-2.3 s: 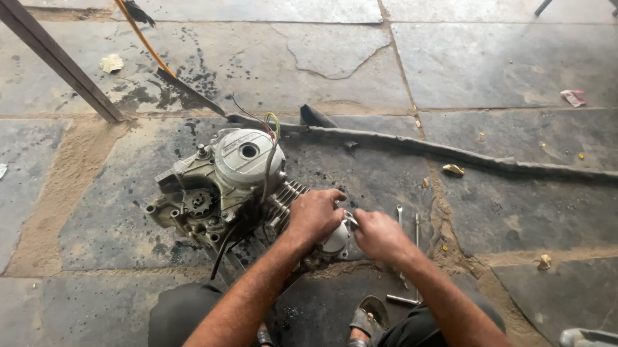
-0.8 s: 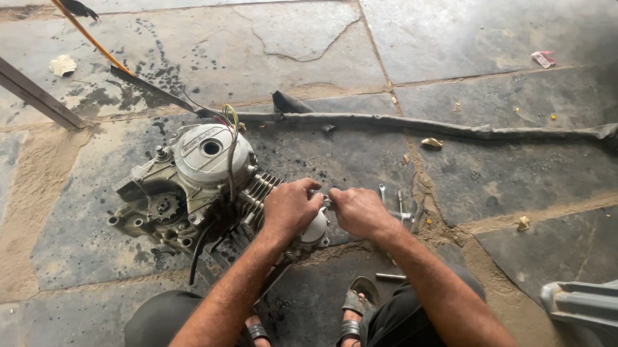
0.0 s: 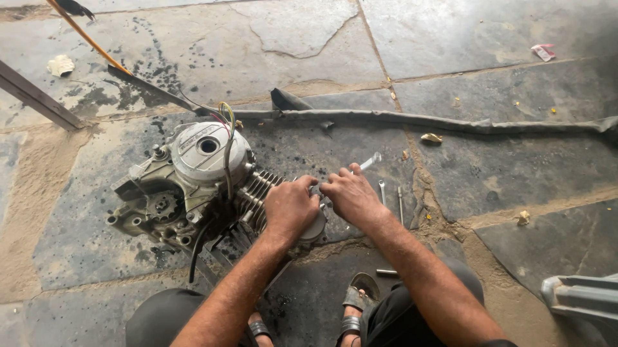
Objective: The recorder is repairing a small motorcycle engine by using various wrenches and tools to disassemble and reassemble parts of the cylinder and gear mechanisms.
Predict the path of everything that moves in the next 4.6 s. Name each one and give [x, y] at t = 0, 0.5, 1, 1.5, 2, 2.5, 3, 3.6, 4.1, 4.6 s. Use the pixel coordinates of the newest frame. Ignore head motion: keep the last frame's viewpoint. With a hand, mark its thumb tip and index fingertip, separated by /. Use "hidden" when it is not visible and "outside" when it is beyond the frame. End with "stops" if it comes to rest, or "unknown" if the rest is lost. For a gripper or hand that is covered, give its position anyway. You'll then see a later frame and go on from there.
silver combination wrench: [347, 174] [357, 185] [357, 213] [355, 198] [354, 183] [351, 221] [348, 177] [349, 184] [357, 201] [358, 184]
right hand: [335, 196]/[327, 189] [339, 200]/[330, 200] [333, 205]/[336, 208] [337, 203]/[332, 200] [335, 198]/[330, 198] [334, 214]/[334, 214] [334, 193]/[325, 191] [333, 197]/[326, 195] [339, 201]/[329, 199] [335, 196]/[331, 197]

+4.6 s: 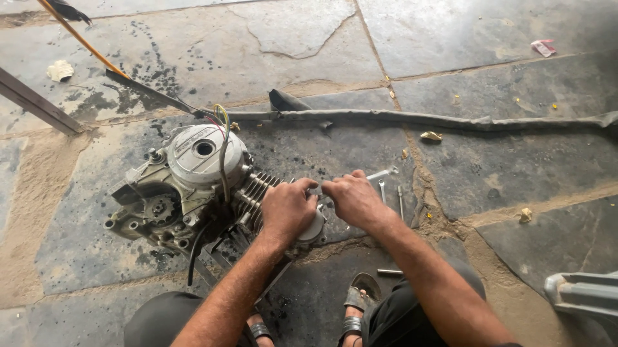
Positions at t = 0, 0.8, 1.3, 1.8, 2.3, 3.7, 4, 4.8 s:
silver combination wrench: [356, 183] [352, 183] [351, 186] [352, 182] [355, 204] [345, 173] [353, 217] [352, 218]
right hand: [333, 196]/[329, 197] [333, 197]/[328, 199] [335, 195]/[322, 194] [335, 195]/[320, 191] [330, 202]/[328, 201] [335, 196]/[324, 190] [339, 211]/[337, 209] [336, 212]/[334, 209]

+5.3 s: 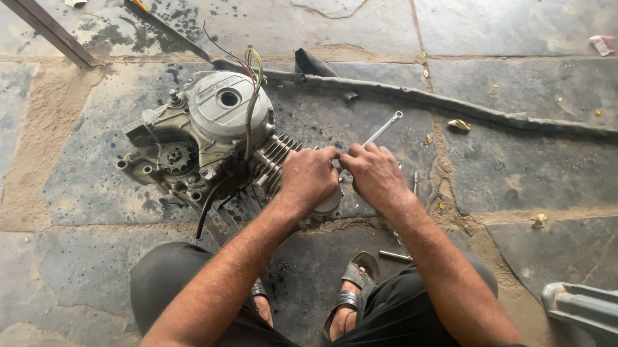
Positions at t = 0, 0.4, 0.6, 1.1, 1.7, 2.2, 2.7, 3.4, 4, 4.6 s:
silver combination wrench: [368, 142] [375, 188] [379, 162] [374, 192] [366, 147] [379, 170] [377, 170] [372, 154] [373, 145] [374, 191]
right hand: [358, 168]/[347, 161] [363, 182]/[359, 180] [363, 177]/[351, 167] [357, 183]/[351, 177] [355, 167]/[343, 160] [359, 176]/[353, 171] [354, 169]/[347, 169] [355, 165]/[343, 162] [359, 170]/[349, 168] [359, 183]/[356, 182]

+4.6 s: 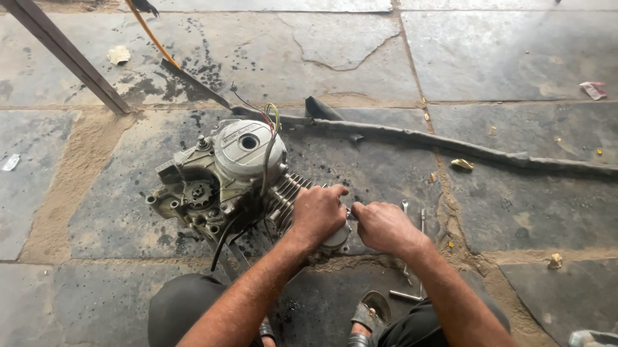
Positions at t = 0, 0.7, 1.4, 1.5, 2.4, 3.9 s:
silver combination wrench: [380, 228] [374, 193] [382, 198] [376, 186] [384, 198] [377, 229]
right hand: [366, 220]/[363, 220] [362, 205]/[349, 201] [361, 211]/[357, 213] [361, 204]/[352, 204] [362, 210]/[357, 213] [362, 222]/[362, 222]

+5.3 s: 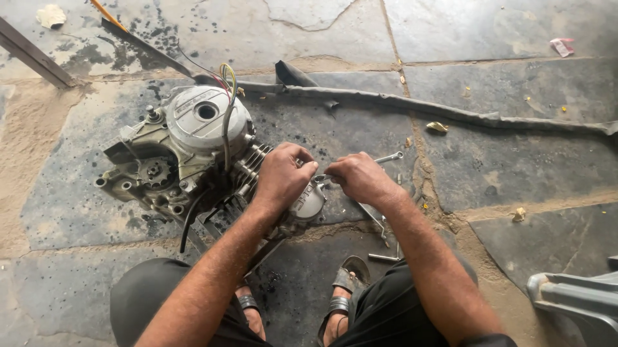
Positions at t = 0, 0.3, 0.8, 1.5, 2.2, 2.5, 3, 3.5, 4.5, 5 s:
silver combination wrench: [359, 167] [353, 157] [362, 187] [354, 181] [355, 189] [352, 160] [357, 178] [364, 189] [360, 207] [350, 155]
left hand: [312, 164]/[309, 165] [310, 175]/[310, 158] [313, 173]/[311, 158] [316, 179]/[315, 163] [315, 182]/[311, 173] [313, 180]/[309, 178] [317, 185]/[310, 181] [318, 184]/[311, 183] [321, 182]/[315, 182] [317, 185]/[316, 179]
right hand: [331, 178]/[326, 174] [329, 175]/[323, 170] [341, 186]/[339, 180] [337, 184]/[331, 181] [330, 188]/[328, 188] [331, 175]/[320, 172] [331, 185]/[327, 184] [337, 190]/[337, 191] [336, 196]/[336, 191] [336, 175]/[324, 176]

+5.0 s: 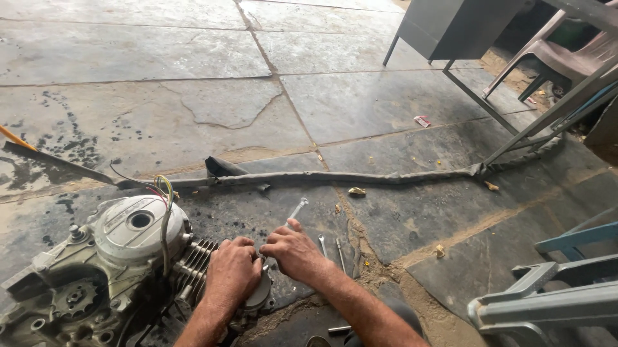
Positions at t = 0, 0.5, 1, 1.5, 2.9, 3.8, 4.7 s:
silver combination wrench: [284, 227] [297, 258] [300, 252] [281, 231] [301, 260] [300, 260] [307, 262]
right hand: [274, 249]/[263, 253] [279, 265]/[276, 263] [279, 263]/[276, 263] [270, 254]/[260, 253] [269, 263]/[277, 267] [263, 266]/[271, 264] [265, 260]/[279, 265]

